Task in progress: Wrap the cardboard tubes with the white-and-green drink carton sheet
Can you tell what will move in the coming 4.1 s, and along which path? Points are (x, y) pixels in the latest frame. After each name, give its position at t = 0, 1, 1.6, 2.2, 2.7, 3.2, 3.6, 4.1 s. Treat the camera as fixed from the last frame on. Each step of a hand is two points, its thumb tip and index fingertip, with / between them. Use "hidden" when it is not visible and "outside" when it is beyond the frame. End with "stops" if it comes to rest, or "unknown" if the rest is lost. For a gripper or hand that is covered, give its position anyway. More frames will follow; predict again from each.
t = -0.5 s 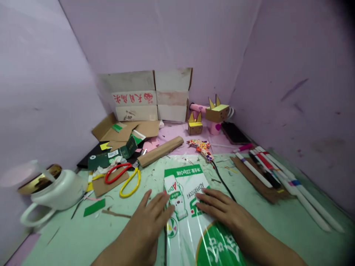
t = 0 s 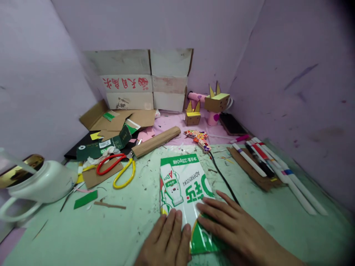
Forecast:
white-and-green drink carton sheet: (187, 201) (181, 183) (183, 187) (185, 202) (176, 196) (177, 217) (180, 218) (181, 218)
left hand: (189, 248)/(187, 227) (176, 198)/(170, 207) (175, 227)/(175, 214) (163, 180)/(159, 166) (156, 201)/(149, 203) unknown
right hand: (218, 237)/(196, 220) (198, 204)/(204, 207) (198, 208)/(202, 208) (227, 215)/(218, 228) (206, 239)/(191, 205) (194, 250)/(184, 241) (207, 265)/(187, 246) (201, 265)/(181, 242)

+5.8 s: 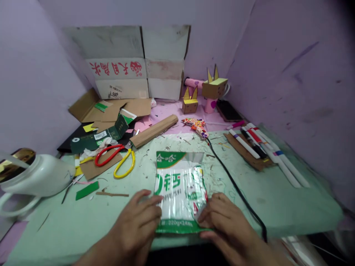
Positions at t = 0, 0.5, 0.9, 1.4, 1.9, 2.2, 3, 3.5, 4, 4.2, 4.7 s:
white-and-green drink carton sheet: (181, 194) (176, 161) (177, 162) (177, 162) (176, 160) (178, 162) (180, 165) (179, 162) (178, 162) (177, 161) (174, 161)
left hand: (152, 217)/(165, 220) (167, 190)/(174, 184) (171, 194)/(177, 189) (168, 179)/(171, 192) (171, 180)/(172, 189) (179, 186)/(180, 191) (176, 181)/(182, 187) (174, 195)/(179, 196) (185, 192)/(191, 195) (186, 191)/(191, 193) (152, 196)/(162, 186)
right hand: (204, 220)/(204, 227) (191, 186)/(182, 185) (188, 187)/(180, 187) (186, 179)/(181, 182) (189, 182)/(186, 181) (199, 185)/(192, 190) (196, 181)/(188, 187) (197, 181)/(192, 181) (204, 183)/(200, 185) (204, 178)/(198, 181) (190, 187)/(188, 183)

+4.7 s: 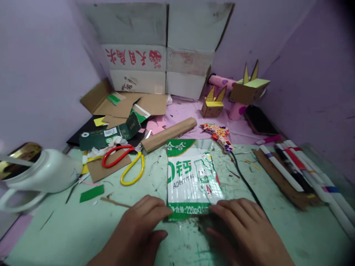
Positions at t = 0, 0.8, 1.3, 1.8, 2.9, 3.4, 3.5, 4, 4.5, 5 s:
white-and-green drink carton sheet: (192, 181) (191, 177) (191, 177) (193, 189) (194, 184) (194, 190) (194, 188) (192, 175) (199, 201) (195, 203)
left hand: (163, 223)/(176, 215) (169, 210)/(170, 220) (167, 210)/(168, 222) (185, 228)/(190, 219) (179, 212)/(183, 215) unknown
right hand: (211, 221)/(207, 212) (180, 208)/(176, 212) (200, 211)/(196, 207) (220, 225)/(201, 216) (214, 216)/(201, 218) (225, 226)/(206, 217) (222, 223)/(206, 217) (210, 199)/(214, 207) (234, 244)/(217, 239) (212, 228)/(198, 219)

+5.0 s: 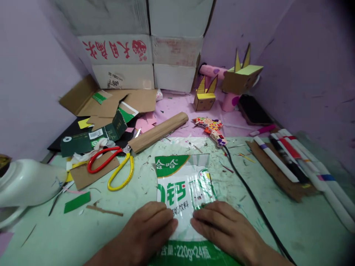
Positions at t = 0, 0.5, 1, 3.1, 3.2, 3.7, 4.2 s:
white-and-green drink carton sheet: (185, 207) (183, 197) (185, 200) (187, 148) (187, 148) (185, 161) (188, 193)
left hand: (170, 240)/(180, 224) (173, 219)/(174, 226) (173, 223)/(175, 223) (118, 195)/(128, 175) (118, 195)/(128, 175) (173, 187)/(182, 170) (179, 223)/(186, 210)
right hand: (204, 231)/(189, 222) (205, 226)/(193, 222) (209, 233)/(196, 223) (238, 219)/(230, 204) (237, 215)/(230, 201) (206, 198)/(192, 175) (198, 219)/(189, 207)

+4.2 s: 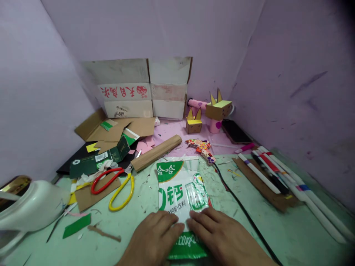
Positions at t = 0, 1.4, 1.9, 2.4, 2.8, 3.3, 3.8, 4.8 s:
white-and-green drink carton sheet: (183, 205) (182, 196) (183, 205) (184, 214) (186, 222) (190, 216) (185, 198) (186, 212)
left hand: (177, 239)/(183, 225) (177, 230)/(182, 231) unknown

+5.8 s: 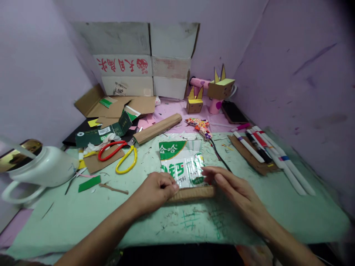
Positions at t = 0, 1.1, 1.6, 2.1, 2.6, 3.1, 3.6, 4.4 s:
white-and-green drink carton sheet: (183, 173) (184, 170) (184, 170) (181, 163) (182, 162) (183, 154) (186, 157) (180, 152)
left hand: (179, 187)/(166, 198) (158, 181)/(166, 184) (153, 182)/(162, 185) (157, 179)/(163, 181) (162, 175)/(164, 176) (154, 167)/(158, 158) (179, 170)/(176, 169) (168, 170)/(169, 163)
right hand: (213, 178)/(203, 180) (209, 178)/(197, 179) (211, 181)/(205, 181) (199, 168)/(199, 166) (213, 163)/(205, 158) (197, 163)/(200, 146) (188, 171)/(189, 164) (191, 169)/(195, 155)

